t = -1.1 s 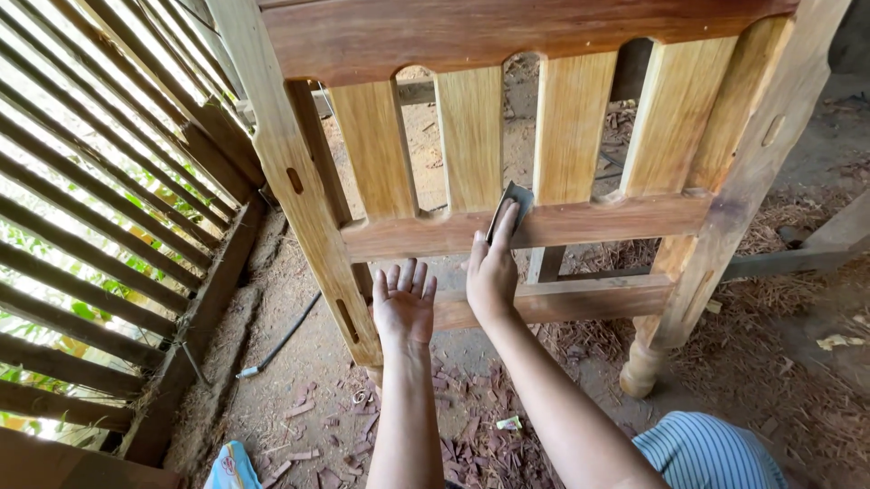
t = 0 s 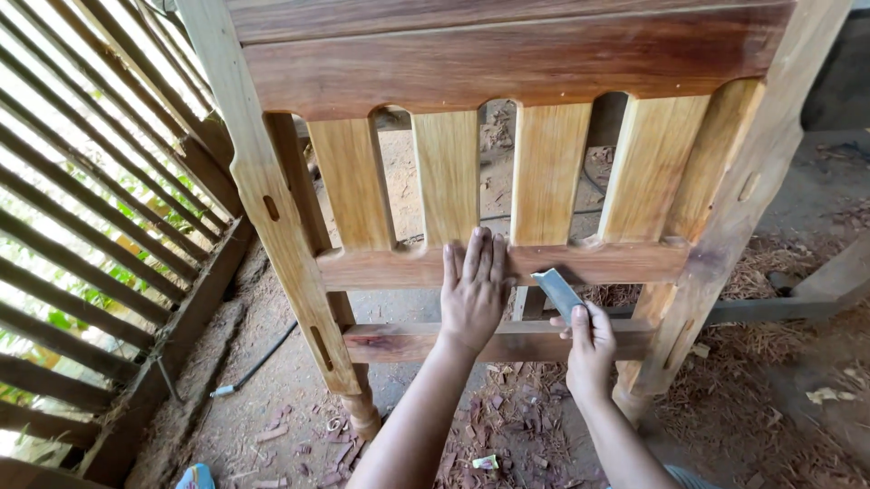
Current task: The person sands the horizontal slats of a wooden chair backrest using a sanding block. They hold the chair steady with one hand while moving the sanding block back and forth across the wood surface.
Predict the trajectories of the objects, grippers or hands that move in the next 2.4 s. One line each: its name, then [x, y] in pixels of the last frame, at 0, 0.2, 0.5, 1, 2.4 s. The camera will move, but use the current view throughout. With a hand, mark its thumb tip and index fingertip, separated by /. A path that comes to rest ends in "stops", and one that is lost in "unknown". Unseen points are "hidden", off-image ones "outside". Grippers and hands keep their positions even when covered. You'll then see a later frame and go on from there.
gray sandpaper sanding block: [561, 295] [563, 295] [524, 309] [551, 300] [397, 243]
left hand: [512, 277]/[495, 234] [513, 302]/[495, 255] [501, 302]/[464, 267] [434, 282]/[409, 246] [403, 264]/[399, 232]
right hand: [578, 310]/[573, 299] [591, 302]/[579, 296] [556, 314]/[542, 312] [581, 304]/[569, 306] [546, 316]/[540, 306]

